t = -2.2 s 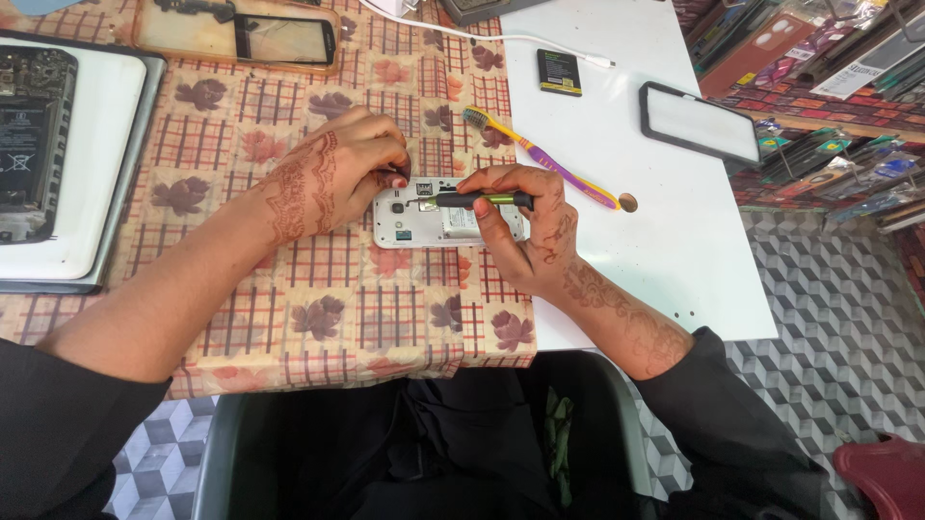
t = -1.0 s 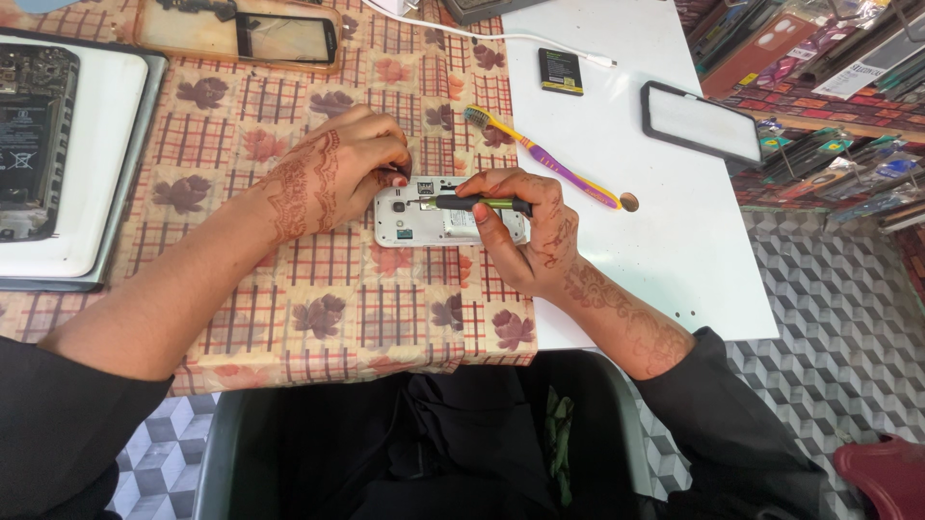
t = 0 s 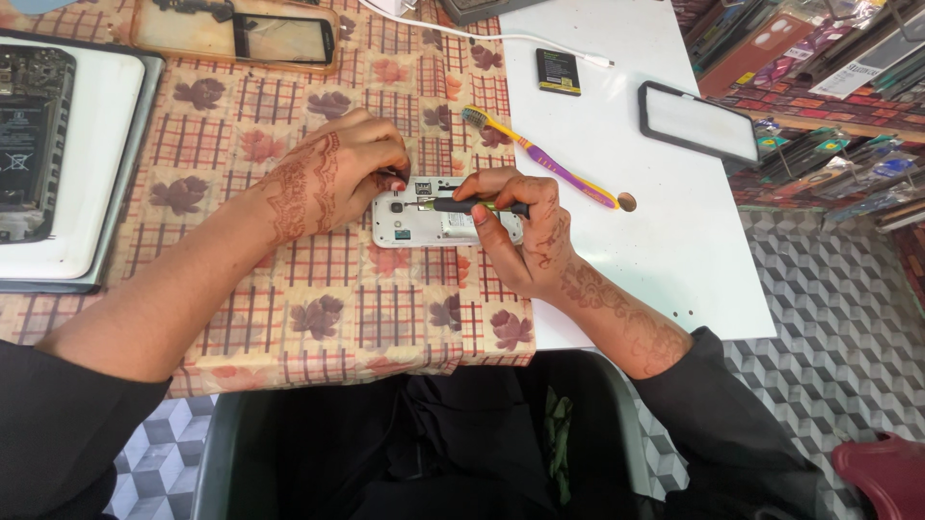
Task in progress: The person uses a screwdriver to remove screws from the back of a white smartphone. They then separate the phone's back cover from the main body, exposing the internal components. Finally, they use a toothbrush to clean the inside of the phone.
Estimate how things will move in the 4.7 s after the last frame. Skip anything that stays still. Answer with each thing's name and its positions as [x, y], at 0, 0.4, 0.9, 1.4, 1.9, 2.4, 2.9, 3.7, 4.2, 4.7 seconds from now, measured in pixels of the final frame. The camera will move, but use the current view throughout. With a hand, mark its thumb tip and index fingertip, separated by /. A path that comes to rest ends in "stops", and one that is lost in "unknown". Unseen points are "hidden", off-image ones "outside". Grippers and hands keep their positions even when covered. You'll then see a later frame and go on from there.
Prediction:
black and green screwdriver: [471, 207] [466, 189] [424, 147] [423, 141] [414, 148] [420, 150] [422, 164] [422, 160] [427, 163] [428, 154]
left hand: [384, 188]/[397, 175] [387, 189]/[398, 177] [384, 189]/[399, 170] [385, 188]/[406, 166] [385, 188]/[398, 165] [385, 188]/[400, 165] [384, 189]/[399, 168] [382, 201]/[401, 162] [364, 169]/[373, 153] [323, 153]/[352, 137]
right hand: [480, 207]/[505, 203] [477, 181]/[496, 173] [402, 171]/[425, 112] [418, 167]/[443, 104] [406, 178]/[414, 114] [419, 172]/[435, 106] [415, 189]/[438, 126] [410, 206]/[438, 132] [408, 191]/[447, 130] [416, 188]/[449, 137]

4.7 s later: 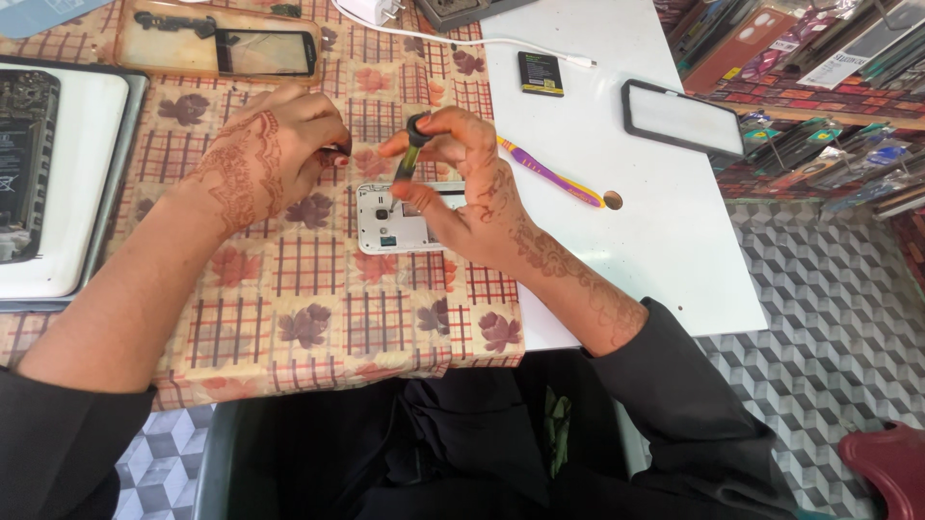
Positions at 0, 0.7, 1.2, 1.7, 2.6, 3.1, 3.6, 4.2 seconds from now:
black and green screwdriver: [409, 159] [405, 157] [404, 171] [413, 159] [448, 138] [451, 136] [443, 138] [487, 104]
left hand: [308, 162]/[336, 144] [312, 161]/[339, 144] [309, 165]/[337, 146] [311, 163]/[336, 145] [365, 186]/[367, 171] [382, 194]/[385, 181] [367, 186]/[381, 173] [383, 262]/[392, 184]
right hand: [400, 194]/[429, 142] [393, 190]/[422, 126] [388, 216]/[420, 143] [405, 181]/[433, 132] [423, 156]/[493, 93] [430, 147]/[490, 68] [424, 153]/[478, 77] [470, 117]/[545, 46]

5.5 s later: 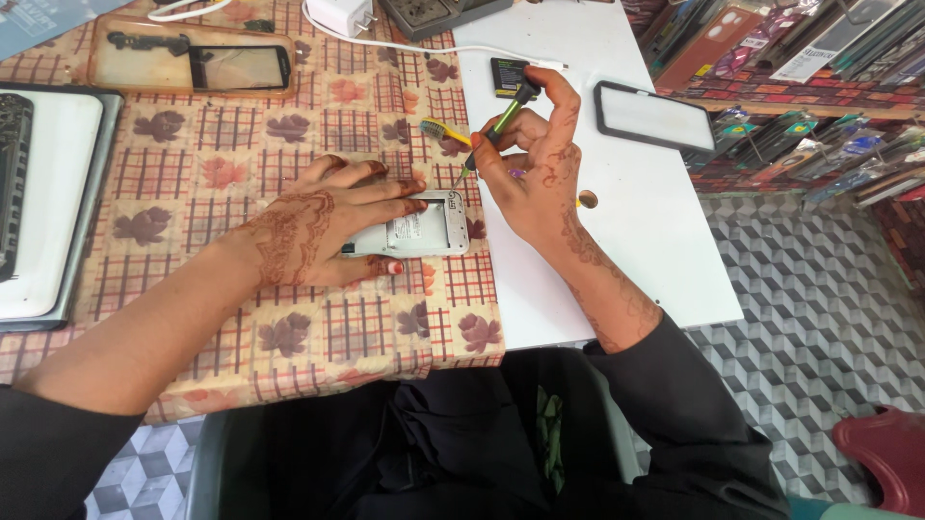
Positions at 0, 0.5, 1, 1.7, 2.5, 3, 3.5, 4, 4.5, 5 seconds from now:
black and green screwdriver: [497, 127] [497, 130] [493, 130] [483, 140] [483, 140] [484, 145] [487, 147] stops
left hand: [380, 274]/[410, 205] [378, 273]/[413, 204] [373, 274]/[411, 204] [380, 273]/[412, 195] [383, 271]/[413, 195] [382, 273]/[408, 199] [381, 271]/[409, 199] [380, 269]/[407, 199] [383, 269]/[406, 200] [310, 165]/[312, 164]
right hand: [481, 140]/[535, 69] [481, 139]/[533, 70] [475, 141]/[525, 72] [471, 148]/[510, 103] [474, 150]/[510, 103] [468, 154]/[516, 114] [477, 159]/[520, 124] [482, 155]/[513, 137] [486, 144]/[528, 129] [486, 142]/[525, 130]

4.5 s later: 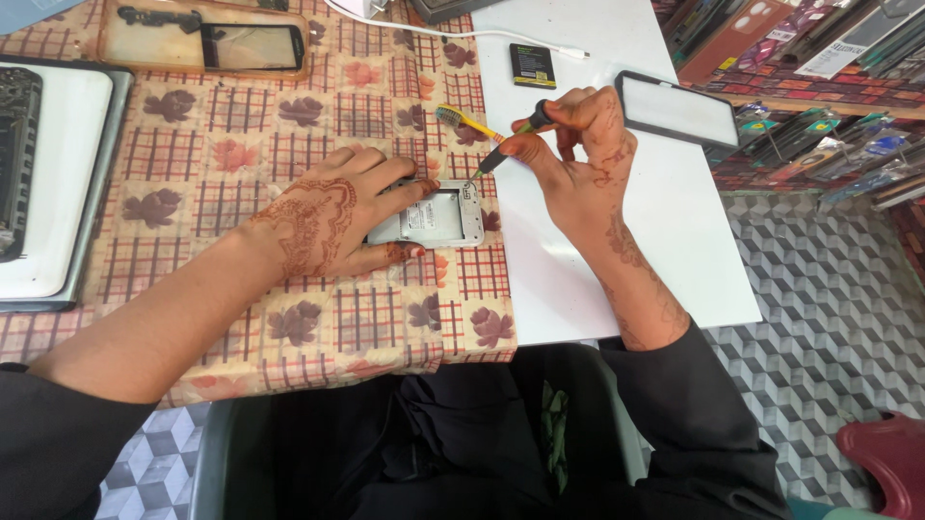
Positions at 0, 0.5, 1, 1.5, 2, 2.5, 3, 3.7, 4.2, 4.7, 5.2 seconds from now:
black and green screwdriver: [513, 142] [512, 141] [508, 140] [512, 140] [507, 127] [434, 152] [430, 155] [436, 153] [485, 149] [547, 171] [543, 177]
left hand: [396, 258]/[422, 189] [325, 150]/[327, 148] [259, 149]/[278, 126] [267, 163]/[293, 136] [329, 156]/[344, 138] [317, 142]/[328, 123] [312, 144]/[330, 127] [315, 148]/[335, 123] [386, 216]/[365, 172] [379, 221]/[362, 170] [379, 220]/[366, 168]
right hand: [508, 133]/[553, 118] [508, 131]/[550, 120] [504, 126]/[548, 110] [502, 133]/[555, 108] [503, 130]/[561, 102] [455, 163]/[456, 151] [449, 166]/[447, 153] [456, 163]/[456, 150] [523, 151]/[513, 139] [588, 157]/[581, 147] [584, 163]/[575, 153]

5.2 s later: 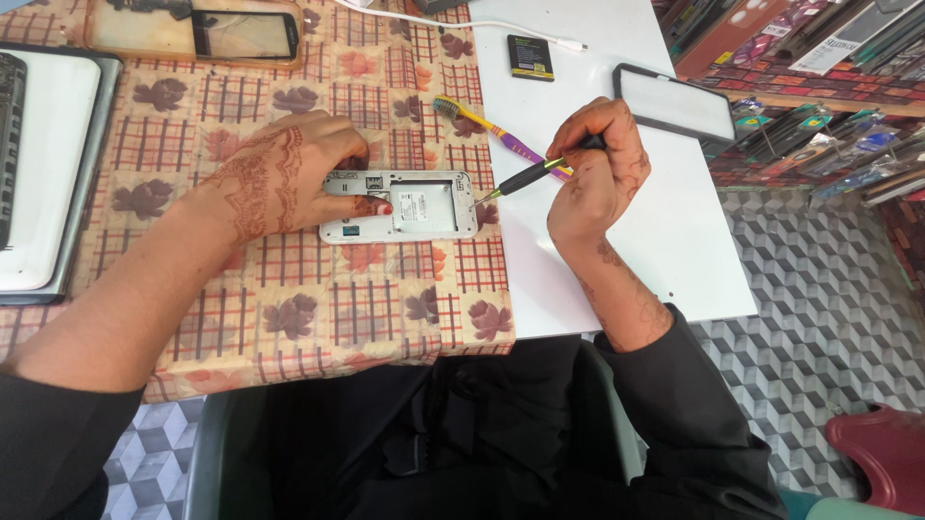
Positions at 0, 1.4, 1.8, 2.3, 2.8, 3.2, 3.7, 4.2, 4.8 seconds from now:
black and green screwdriver: [541, 170] [536, 183] [535, 184] [514, 182] [482, 189] [515, 185] [510, 197] [520, 179] [506, 191]
left hand: [376, 214]/[362, 162] [378, 216]/[361, 165] [378, 218]/[361, 164] [375, 214]/[363, 160] [379, 216]/[362, 164] [376, 215]/[361, 165] [370, 217]/[357, 169] [379, 221]/[369, 170] [394, 215]/[399, 178]
right hand: [582, 156]/[573, 146] [578, 167]/[570, 158] [575, 168]/[566, 160] [524, 152]/[546, 139] [485, 201]/[491, 150] [512, 209]/[551, 162] [504, 208]/[548, 170] [523, 184]/[565, 145] [485, 223]/[541, 157]

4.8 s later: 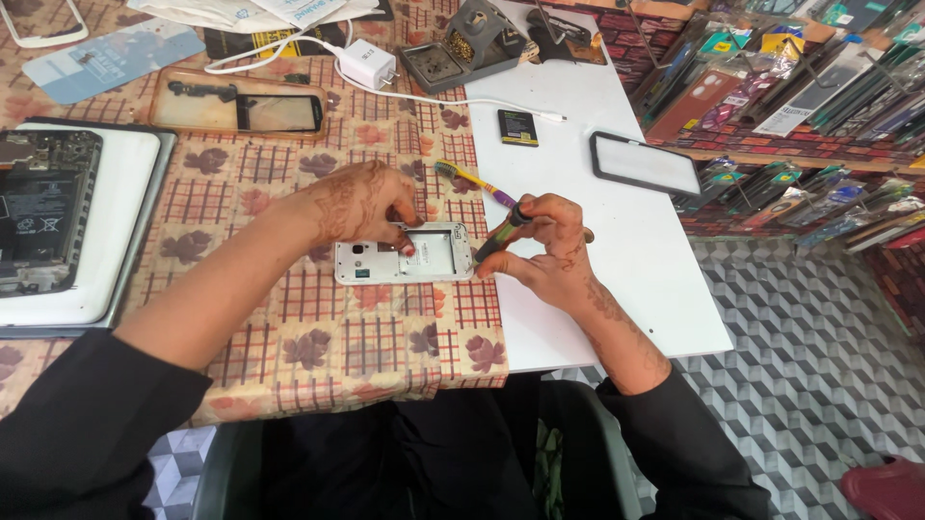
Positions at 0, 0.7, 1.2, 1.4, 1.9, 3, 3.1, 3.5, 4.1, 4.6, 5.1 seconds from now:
left hand: [405, 258]/[409, 227] [407, 252]/[413, 227] [402, 233]/[413, 227] [402, 232]/[413, 226] [399, 233]/[413, 225] [432, 277]/[453, 245] [439, 284]/[462, 256] [438, 283]/[466, 260] [439, 286]/[455, 264] stops
right hand: [483, 263]/[528, 207] [495, 250]/[516, 206] [497, 247]/[518, 210] [489, 259]/[535, 204] [495, 256]/[523, 217] [481, 272]/[526, 225] [489, 257]/[520, 224] [484, 274]/[527, 219] [484, 274]/[529, 216] [499, 248]/[531, 199] [508, 238]/[541, 194]

